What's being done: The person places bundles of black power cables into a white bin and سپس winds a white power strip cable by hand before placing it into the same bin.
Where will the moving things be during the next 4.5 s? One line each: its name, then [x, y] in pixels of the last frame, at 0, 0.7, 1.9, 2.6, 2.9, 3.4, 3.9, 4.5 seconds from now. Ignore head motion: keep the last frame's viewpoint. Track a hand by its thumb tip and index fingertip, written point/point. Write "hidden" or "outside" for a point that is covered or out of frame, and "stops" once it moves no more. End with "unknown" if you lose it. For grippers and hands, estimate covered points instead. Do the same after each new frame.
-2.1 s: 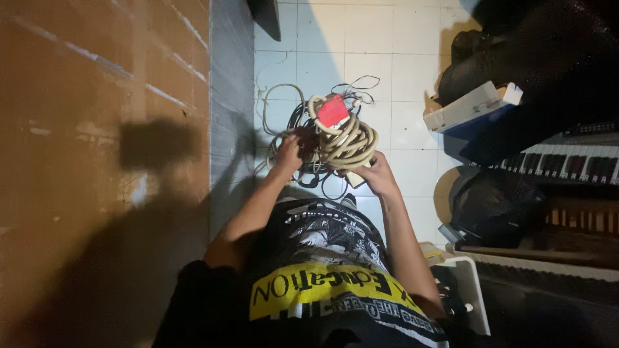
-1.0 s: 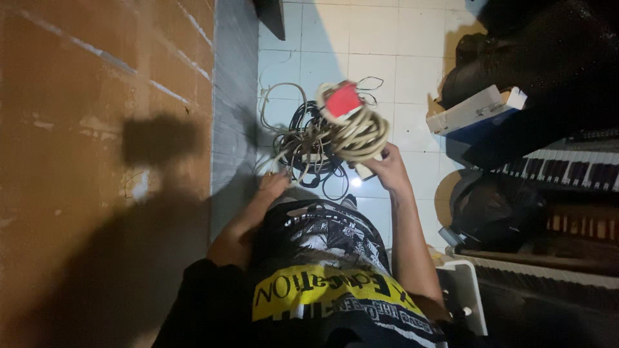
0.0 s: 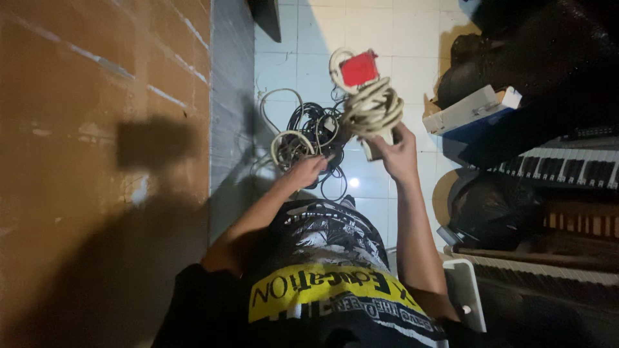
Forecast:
white power strip with beige cable and red tape: [369, 107] [335, 164] [318, 183] [308, 171] [309, 170] [314, 176] [313, 173] [315, 167]
left hand: [325, 164]/[324, 166] [334, 175]/[331, 161] [319, 153]/[326, 154] [318, 175]/[320, 156] [318, 176]/[323, 159] [318, 176]/[322, 160] [318, 165]/[321, 151] [318, 169]/[322, 157]
right hand: [371, 135]/[375, 122] [343, 172]/[349, 162] [342, 195]/[335, 176] [330, 182]/[327, 168] [329, 189]/[326, 170] [331, 187]/[328, 178] [334, 184]/[327, 181] [329, 173]/[330, 182]

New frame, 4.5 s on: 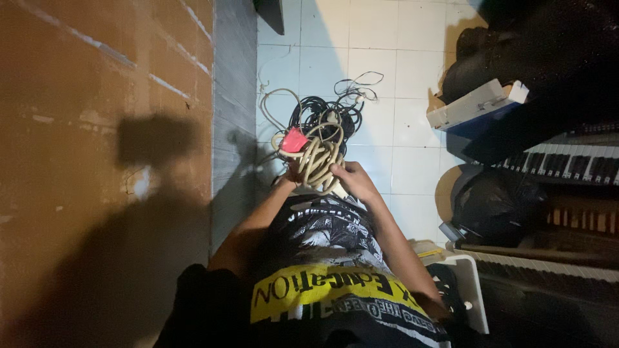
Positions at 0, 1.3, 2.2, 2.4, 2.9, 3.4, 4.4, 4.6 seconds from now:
white power strip with beige cable and red tape: [317, 161] [349, 127] [313, 137] [317, 129] [341, 106] [373, 91] [323, 133] [344, 116]
left hand: [320, 163]/[324, 151] [274, 158]/[282, 161] [323, 141]/[324, 133] [330, 145]/[332, 136] [312, 152]/[306, 140] [287, 173]/[282, 164] [323, 140]/[326, 123] [316, 141]/[313, 133]
right hand: [331, 167]/[333, 176] [364, 131]/[362, 143] [329, 140]/[329, 150] [334, 133]/[334, 148] [358, 112]/[353, 124] [402, 100]/[382, 97] [352, 137]/[339, 140] [372, 124]/[358, 128]

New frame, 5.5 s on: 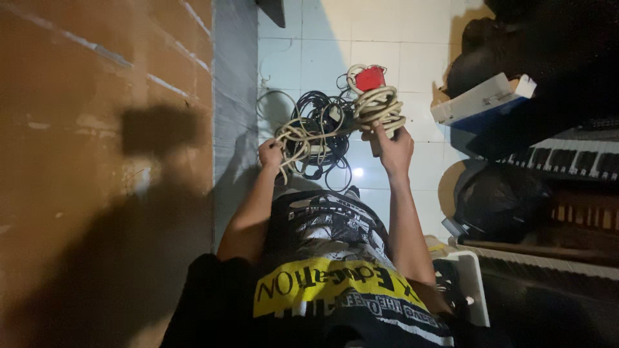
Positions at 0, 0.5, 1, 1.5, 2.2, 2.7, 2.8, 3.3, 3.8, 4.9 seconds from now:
white power strip with beige cable and red tape: [376, 109] [383, 112] [345, 125] [308, 154] [370, 83] [344, 138] [338, 148] [331, 158] [322, 158] [323, 176]
left hand: [278, 141]/[280, 139] [265, 152]/[263, 150] [287, 145]/[284, 141] [325, 148]/[324, 137] [320, 149]/[320, 147] [325, 149]/[324, 142] [324, 149]/[325, 143] [329, 141]/[331, 127] [324, 136]/[332, 123] [290, 131]/[287, 114]
right hand: [376, 121]/[384, 124] [377, 125]/[392, 128] [346, 142]/[360, 138] [320, 166]/[319, 153] [378, 100]/[376, 103] [340, 152]/[359, 156] [334, 159]/[353, 154] [340, 160]/[362, 165] [338, 191]/[342, 184] [355, 202]/[343, 192]

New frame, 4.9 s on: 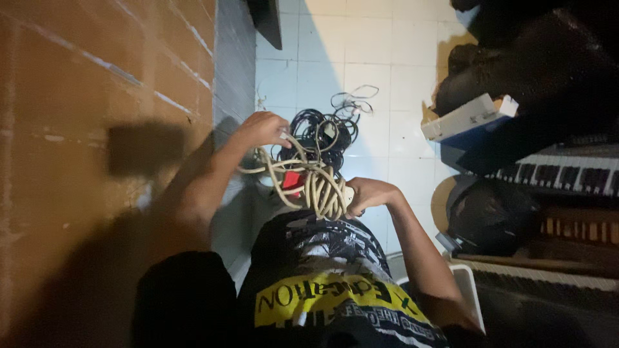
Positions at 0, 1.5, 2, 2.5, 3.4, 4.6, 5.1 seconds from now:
white power strip with beige cable and red tape: [322, 190] [344, 139] [364, 119] [364, 136] [320, 182] [317, 151] [331, 134]
left hand: [289, 147]/[287, 131] [300, 183]/[307, 182] [305, 194]/[305, 194] [305, 188]/[305, 184] [324, 134]/[313, 131] [302, 151]/[310, 157] [307, 166]/[310, 195]
right hand: [353, 216]/[342, 206] [355, 177]/[351, 163] [351, 145]/[356, 144] [356, 163]/[366, 162] [350, 205]/[344, 193] [342, 188]/[332, 172] [341, 168]/[339, 158]

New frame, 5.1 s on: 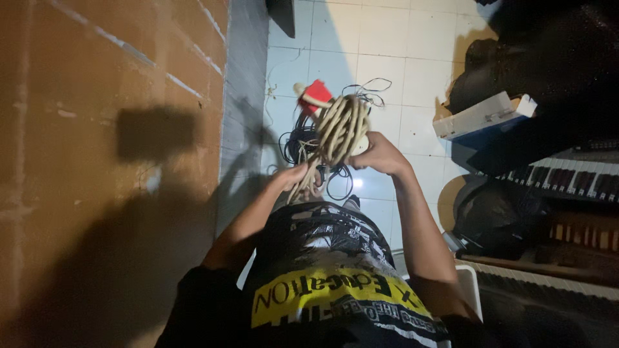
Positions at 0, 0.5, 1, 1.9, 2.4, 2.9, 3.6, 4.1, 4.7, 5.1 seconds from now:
white power strip with beige cable and red tape: [339, 126] [358, 126] [357, 149] [333, 177] [342, 151] [378, 104] [396, 121] [367, 150] [349, 174] [348, 167]
left hand: [313, 157]/[315, 186] [315, 172]/[323, 167] [337, 166]/[344, 167] [321, 130]/[326, 116] [326, 144]/[334, 140] [324, 171]/[319, 169] [345, 181]/[345, 173] [348, 163]/[358, 166] [340, 113]/[345, 111] [331, 117]/[337, 110]
right hand: [349, 160]/[346, 150] [354, 154]/[359, 156] [359, 175]/[357, 161] [364, 205]/[356, 196] [366, 191]/[350, 167] [387, 142]/[380, 133] [386, 148]/[390, 141] [378, 174]/[377, 173] [375, 202]/[364, 192] [378, 206]/[367, 198]

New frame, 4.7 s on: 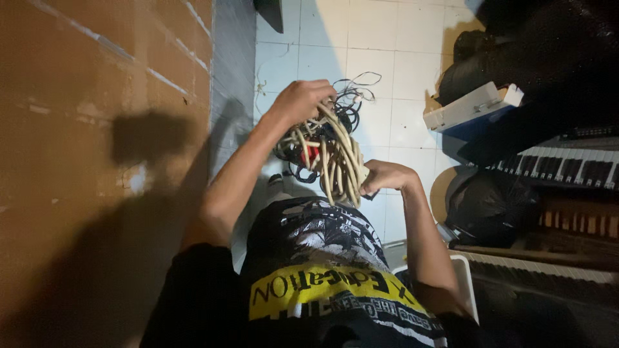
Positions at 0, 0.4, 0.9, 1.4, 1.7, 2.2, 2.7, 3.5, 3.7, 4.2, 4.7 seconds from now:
white power strip with beige cable and red tape: [338, 166] [336, 160] [346, 134] [364, 113] [358, 122] [352, 136] [338, 153] [330, 165] [330, 165] [330, 161] [335, 151]
left hand: [326, 105]/[331, 102] [317, 109]/[323, 102] [321, 154]/[321, 151] [317, 175]/[308, 178] [313, 167]/[315, 163] [327, 147]/[329, 151] [329, 126]/[331, 126] [324, 116]/[329, 113] [318, 124]/[323, 128] [298, 139]/[310, 127] [308, 175]/[311, 170]
right hand: [364, 194]/[354, 184] [367, 198]/[356, 190] [366, 179]/[357, 139] [369, 146]/[365, 139] [366, 152]/[365, 148] [365, 163]/[363, 160] [356, 177]/[351, 172] [355, 193]/[339, 171] [360, 195]/[342, 171] [361, 195]/[346, 173] [363, 184]/[351, 166]

